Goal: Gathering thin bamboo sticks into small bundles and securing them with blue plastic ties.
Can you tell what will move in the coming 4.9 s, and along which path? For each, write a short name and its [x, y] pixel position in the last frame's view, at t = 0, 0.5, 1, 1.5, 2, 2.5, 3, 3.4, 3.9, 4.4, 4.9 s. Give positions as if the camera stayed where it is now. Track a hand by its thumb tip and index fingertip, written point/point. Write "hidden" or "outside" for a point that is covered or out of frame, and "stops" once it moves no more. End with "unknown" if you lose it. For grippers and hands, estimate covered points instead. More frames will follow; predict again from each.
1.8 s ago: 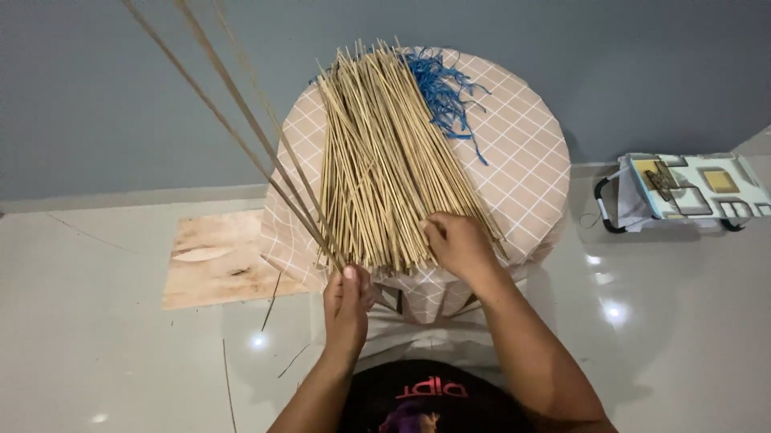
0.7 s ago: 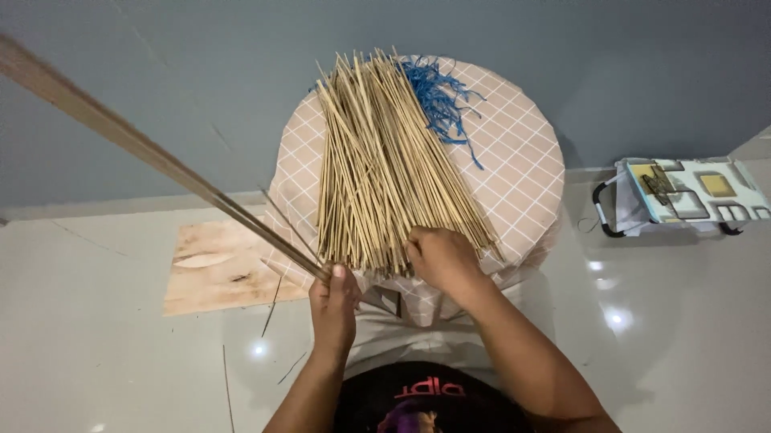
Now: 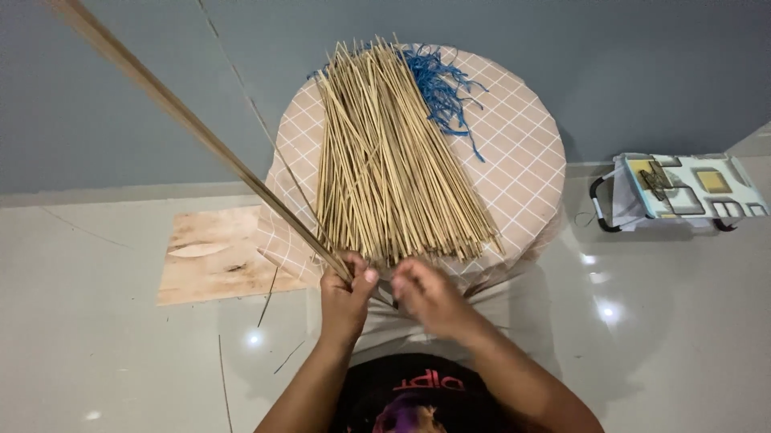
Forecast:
small bundle of bamboo sticks: [211, 142] [179, 141] [220, 136] [242, 135] [275, 132] [224, 136] [254, 139] [192, 154] [236, 145] [261, 134] [165, 176]
left hand: [378, 270]/[365, 269] [324, 256]/[344, 277] [343, 256]/[354, 283] [377, 258]/[369, 258] [364, 250]/[375, 270] [330, 249]/[341, 274] [370, 257]/[362, 263] [321, 246]/[347, 253] [343, 246]/[343, 271] [363, 251]/[361, 263] [304, 249]/[325, 251]
right hand: [401, 280]/[397, 287] [413, 230]/[421, 234] [433, 216]/[431, 221] [397, 278]/[390, 280] [385, 286]/[386, 285] [432, 225]/[435, 224] [411, 265]/[405, 262] [416, 230]/[430, 227] [449, 218]/[447, 222] [458, 210]/[450, 212] [377, 287]/[368, 268]

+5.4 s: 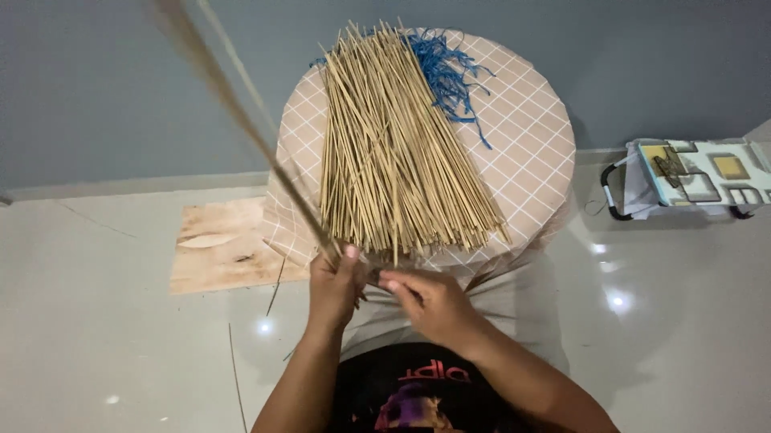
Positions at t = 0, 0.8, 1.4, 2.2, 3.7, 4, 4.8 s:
small bundle of bamboo sticks: [259, 144] [218, 120] [269, 135] [159, 226] [175, 146] [193, 139] [194, 139]
left hand: [352, 245]/[355, 263] [331, 244]/[345, 274] [353, 243]/[357, 271] [314, 240]/[334, 258] [326, 236]/[345, 274] [340, 238]/[345, 267] [318, 239]/[336, 270]
right hand: [393, 285]/[381, 274] [414, 236]/[404, 214] [513, 263]/[502, 258] [376, 199]/[368, 177] [424, 223]/[424, 222] [446, 217]/[440, 213] [412, 226]/[408, 219]

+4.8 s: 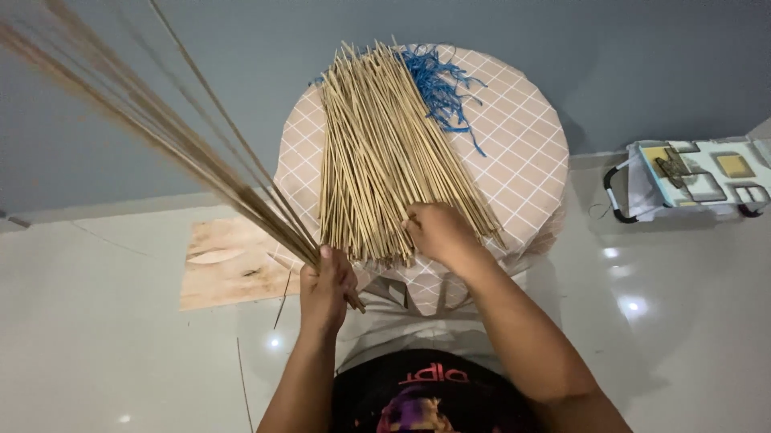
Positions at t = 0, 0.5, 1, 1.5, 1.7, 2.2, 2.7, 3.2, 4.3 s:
small bundle of bamboo sticks: [199, 156] [206, 181] [168, 200] [244, 241] [196, 168] [287, 120] [613, 126] [578, 178] [625, 95]
left hand: [320, 246]/[339, 276] [336, 240]/[346, 266] [317, 258]/[327, 283] [341, 296]/[349, 313] [360, 260]/[350, 260] [415, 232]/[422, 242] [445, 286]/[445, 272] [483, 293]/[468, 279] [461, 281]/[452, 253]
right hand: [412, 230]/[408, 223] [364, 290]/[360, 280] [409, 225]/[414, 227] [433, 199]/[428, 194] [415, 224]/[409, 207] [416, 256]/[451, 180] [542, 187]/[513, 210] [545, 208]/[520, 248] [547, 141]/[542, 165]

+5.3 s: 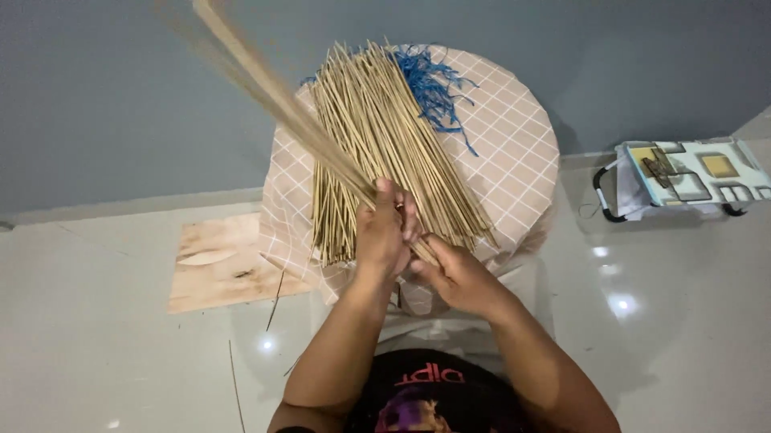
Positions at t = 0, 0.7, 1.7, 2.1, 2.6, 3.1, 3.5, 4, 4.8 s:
small bundle of bamboo sticks: [316, 138] [248, 153] [234, 196] [234, 222] [222, 235] [208, 236] [299, 110] [290, 297] [311, 254]
left hand: [373, 177]/[396, 197] [353, 191]/[371, 221] [371, 217]/[380, 254] [367, 242]/[376, 274] [345, 235]/[356, 270] [365, 277]/[363, 296] [385, 290]/[328, 266] [394, 279]/[384, 269] [370, 236]/[360, 246]
right hand: [424, 266]/[417, 263] [410, 281]/[415, 273] [413, 278]/[420, 276] [413, 298]/[419, 300] [412, 281]/[404, 279] [410, 314]/[411, 320] [440, 283]/[427, 280] [423, 265]/[424, 258] [478, 56]/[473, 57]

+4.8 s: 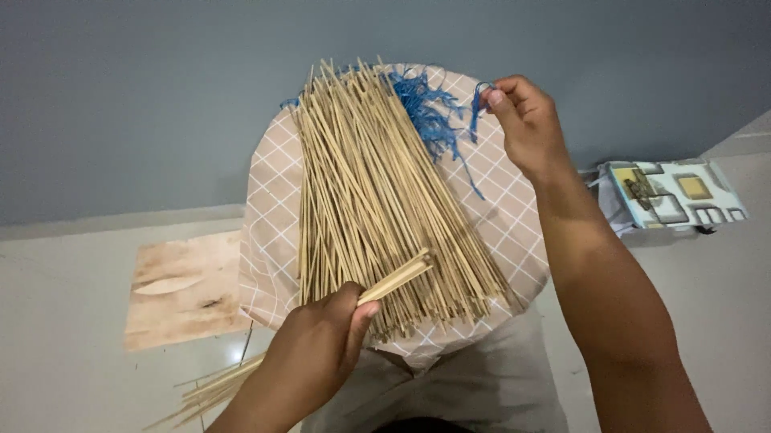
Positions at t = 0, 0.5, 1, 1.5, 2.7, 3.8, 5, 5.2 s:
small bundle of bamboo sticks: [301, 334] [381, 363] [383, 378] [376, 363] [334, 399] [326, 367] [413, 246] [409, 249]
blue plastic tie: [477, 106] [473, 228] [459, 305] [470, 303] [454, 352] [484, 383] [469, 317] [453, 317]
left hand: [373, 310]/[359, 318] [471, 339]/[456, 357] [478, 344]/[490, 298] [460, 318]/[472, 284] [437, 362]/[449, 324] [451, 388]/[461, 370] [460, 329]/[460, 309] [444, 329]/[453, 320]
right hand: [491, 96]/[485, 96] [485, 239]/[474, 229] [476, 296]/[461, 289] [475, 326]/[454, 323] [490, 387]/[465, 360] [472, 404]/[473, 394] [509, 343]/[460, 324] [463, 334]/[457, 316]

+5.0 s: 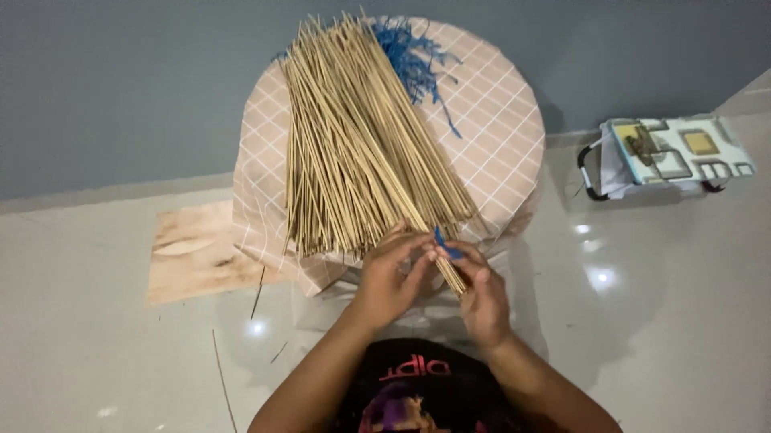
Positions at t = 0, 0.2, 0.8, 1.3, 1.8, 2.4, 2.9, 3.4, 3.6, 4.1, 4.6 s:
small bundle of bamboo sticks: [392, 180] [392, 188] [396, 196] [396, 208] [400, 202] [394, 199] [392, 193] [396, 161] [599, 118] [643, 62] [553, 73]
blue plastic tie: [445, 245] [434, 251] [441, 252] [431, 272] [429, 269] [435, 259] [436, 258] [434, 290] [462, 242] [516, 149] [513, 140]
left hand: [435, 255]/[435, 237] [424, 259]/[432, 251] [429, 260]/[432, 258] [419, 266]/[426, 255] [419, 269]/[430, 255] [396, 253]/[401, 249] [417, 261]/[418, 262] [425, 261]/[435, 247] [453, 275]/[458, 236] [395, 266]/[391, 234] [397, 263]/[393, 238]
right hand: [481, 266]/[439, 255] [444, 268]/[440, 253] [442, 264]/[440, 254] [434, 276]/[433, 271] [440, 260]/[432, 253] [465, 263]/[458, 261] [456, 261]/[468, 238] [436, 301]/[436, 254] [454, 271]/[440, 249] [525, 155]/[531, 143] [521, 141]/[525, 127]

